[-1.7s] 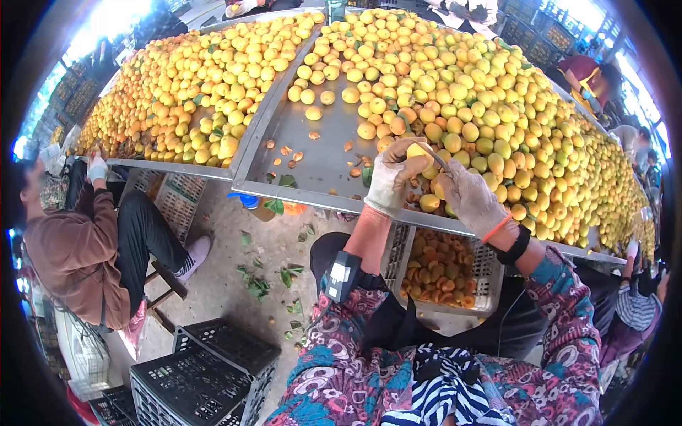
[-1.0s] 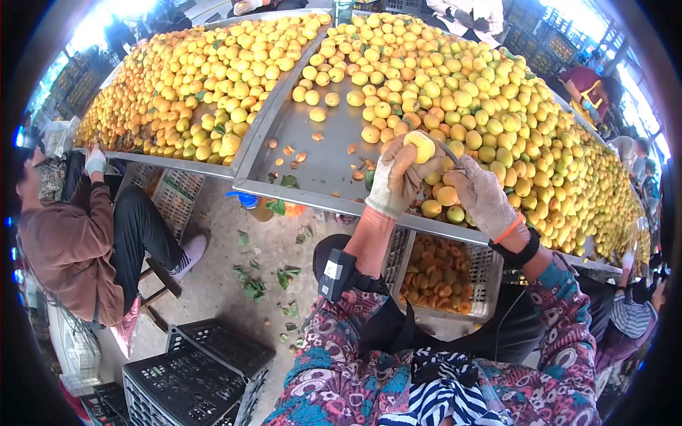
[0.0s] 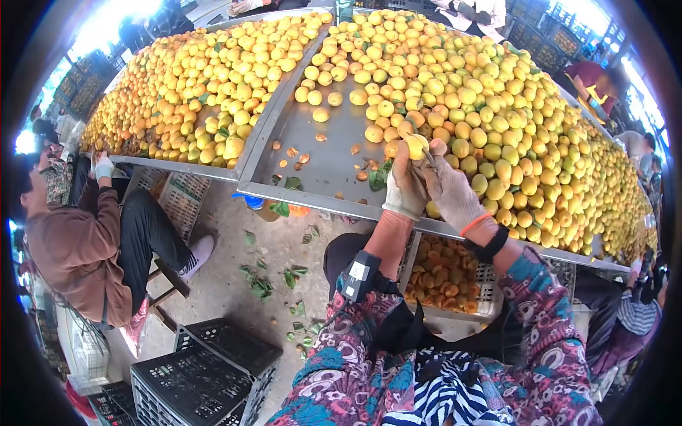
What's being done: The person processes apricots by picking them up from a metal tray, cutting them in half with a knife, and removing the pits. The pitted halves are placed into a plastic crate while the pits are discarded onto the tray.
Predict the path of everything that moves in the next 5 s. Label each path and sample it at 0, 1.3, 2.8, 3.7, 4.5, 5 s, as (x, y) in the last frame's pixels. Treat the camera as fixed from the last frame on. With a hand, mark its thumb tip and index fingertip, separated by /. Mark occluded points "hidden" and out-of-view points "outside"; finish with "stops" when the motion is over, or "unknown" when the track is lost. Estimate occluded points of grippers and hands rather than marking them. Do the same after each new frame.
curved knife with red handle: (429, 158) (461, 157) (505, 105) (456, 109) (437, 102) (398, 126)
yellow apricot: (416, 147) (419, 152) (443, 171) (419, 175) (367, 153) hidden
left hand: (402, 140)/(428, 139) (415, 152)/(427, 153) (448, 169)/(442, 158) (411, 154)/(423, 158) (355, 137)/(363, 142) (458, 196)/(460, 197)
right hand: (429, 172)/(431, 161) (441, 178)/(450, 166) (481, 105)/(477, 108) (442, 102)/(436, 118) (423, 104)/(423, 109) (399, 141)/(402, 133)

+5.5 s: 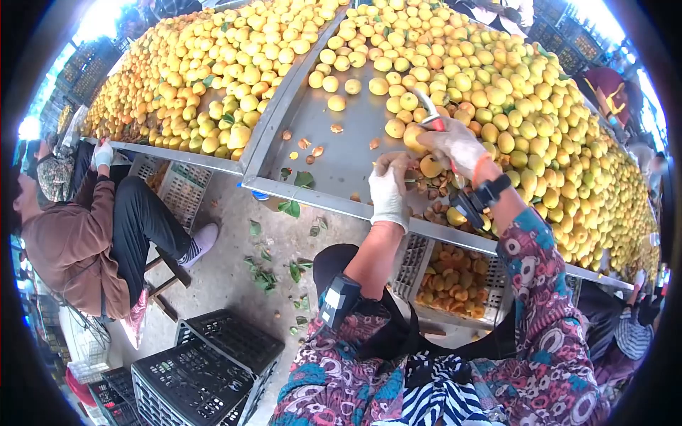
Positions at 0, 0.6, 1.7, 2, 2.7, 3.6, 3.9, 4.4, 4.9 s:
curved knife with red handle: (435, 118) (509, 198) (493, 220) (484, 197) (466, 182) (467, 172) (460, 167) (469, 169) (473, 177)
yellow apricot: (430, 166) (460, 173) (463, 198) (466, 188) (452, 170) (458, 169) (452, 168) (453, 166) (451, 161)
left hand: (405, 153)/(407, 155) (464, 186)/(465, 149) (471, 217)/(474, 194) (470, 188)/(476, 169) (464, 167)/(460, 151) (450, 153)/(461, 161) (445, 151)/(462, 159) (453, 165)/(457, 156) (439, 159)/(450, 154)
right hand: (421, 140)/(421, 134) (504, 212)/(503, 197) (495, 237)/(501, 225) (485, 220)/(488, 210) (464, 197)/(468, 188) (466, 190)/(469, 176) (459, 189)/(464, 175) (462, 185)/(457, 178) (464, 187)/(465, 184)

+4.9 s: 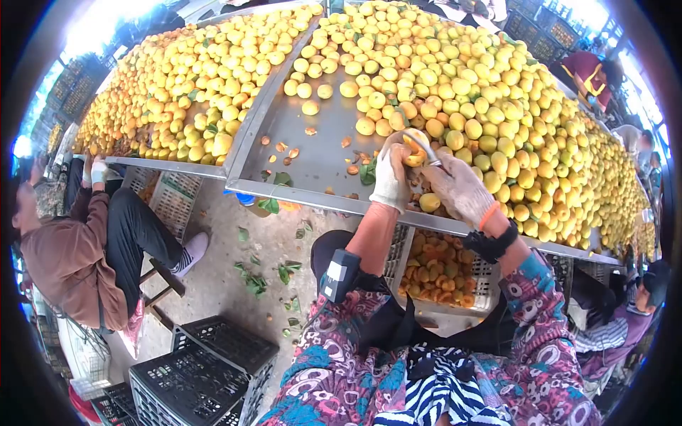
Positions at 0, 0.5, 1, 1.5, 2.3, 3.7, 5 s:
curved knife with red handle: (433, 159) (482, 130) (534, 205) (489, 102) (473, 106) (520, 204) (430, 174)
yellow apricot: (413, 148) (432, 166) (431, 170) (426, 167) (430, 177) hidden hidden
yellow apricot: hidden hidden hidden hidden hidden (445, 186) (389, 153)
left hand: (401, 147)/(413, 142) (438, 170)/(440, 150) (415, 145)/(436, 152) (406, 136)/(430, 151) (423, 153)/(429, 152) (451, 193)/(441, 175) (406, 171)/(398, 136)
right hand: (424, 169)/(427, 167) (460, 145)/(464, 142) (525, 212)/(520, 226) (465, 104)/(459, 101) (464, 105)/(450, 117) (521, 214)/(510, 217) (431, 191)/(436, 185)

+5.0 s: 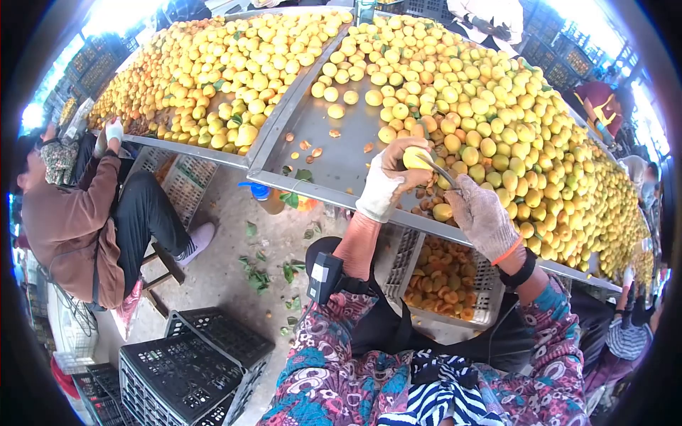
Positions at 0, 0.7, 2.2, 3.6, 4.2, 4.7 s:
curved knife with red handle: (452, 181) (453, 187) (418, 158) (453, 134) (506, 176) (507, 103)
yellow apricot: (417, 159) (427, 178) (412, 154) (415, 161) (487, 197) (420, 158)
left hand: (430, 177)/(426, 144) (436, 195)/(433, 169) (410, 154)/(416, 140) (406, 154)/(412, 141) (476, 192)/(482, 192) (417, 154)/(422, 141)
right hand: (452, 197)/(456, 192) (456, 203)/(462, 198) (420, 173)/(421, 161) (440, 140)/(437, 145) (497, 181)/(492, 183) (488, 103)/(473, 105)

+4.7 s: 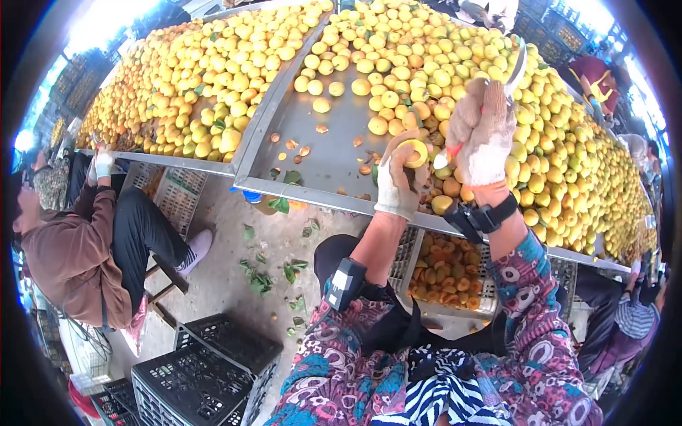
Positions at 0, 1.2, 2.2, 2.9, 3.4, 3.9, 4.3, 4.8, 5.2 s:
curved knife with red handle: (508, 89) (430, 88) (506, 98) (566, 192) (494, 181) (448, 158) (441, 158) (443, 154) (439, 159)
yellow apricot: (413, 153) (407, 167) (379, 155) hidden hidden hidden hidden hidden hidden
yellow apricot: (415, 160) (415, 160) (415, 160) (426, 153) (436, 146) (405, 135) (404, 139) (406, 141) (408, 148)
left hand: (409, 149)/(414, 134) (393, 152)/(401, 158) (364, 132)/(382, 142) (423, 161)/(408, 149) (445, 163)/(435, 131) (419, 149)/(401, 120) (419, 154)/(402, 122) (417, 158)/(410, 126) (420, 163)/(413, 134)
right hand: (486, 90)/(470, 92) (417, 103)/(422, 103) (496, 85)/(482, 96) (563, 193)/(547, 197) (492, 191)/(483, 198) (443, 171)/(446, 175) (438, 172)/(444, 169) (441, 172)/(447, 166) (441, 178)/(447, 178)

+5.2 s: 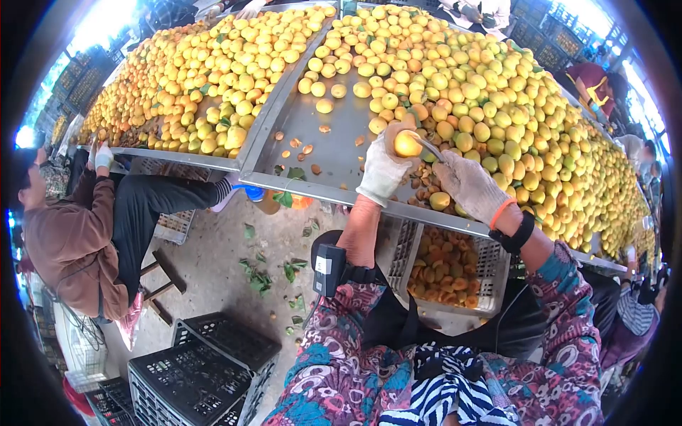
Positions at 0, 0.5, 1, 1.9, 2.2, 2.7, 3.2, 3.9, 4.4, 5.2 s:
curved knife with red handle: (436, 152) (424, 156) (413, 152) (403, 139) (409, 148) (430, 144) (448, 160) (439, 159) (437, 154) (424, 149)
yellow apricot: (407, 144) (411, 144) (403, 141) (398, 134) (397, 139) (412, 136) (422, 151) (421, 153) (419, 144) (413, 149)
left hand: (419, 158)/(412, 130) (409, 138)/(413, 137) (403, 134)/(402, 131) (396, 131)/(401, 133) (395, 136)/(393, 134) (409, 135)/(422, 126) (429, 155)/(430, 137) (429, 161)/(429, 144) (426, 146)/(417, 135) (409, 140)/(415, 145)
right hand: (438, 170)/(444, 171) (423, 169)/(423, 159) (414, 164)/(418, 158) (406, 157)/(408, 154) (411, 160)/(415, 151) (426, 158)/(425, 138) (451, 179)/(454, 169) (440, 176)/(441, 170) (435, 167)/(439, 159) (424, 164)/(428, 159)

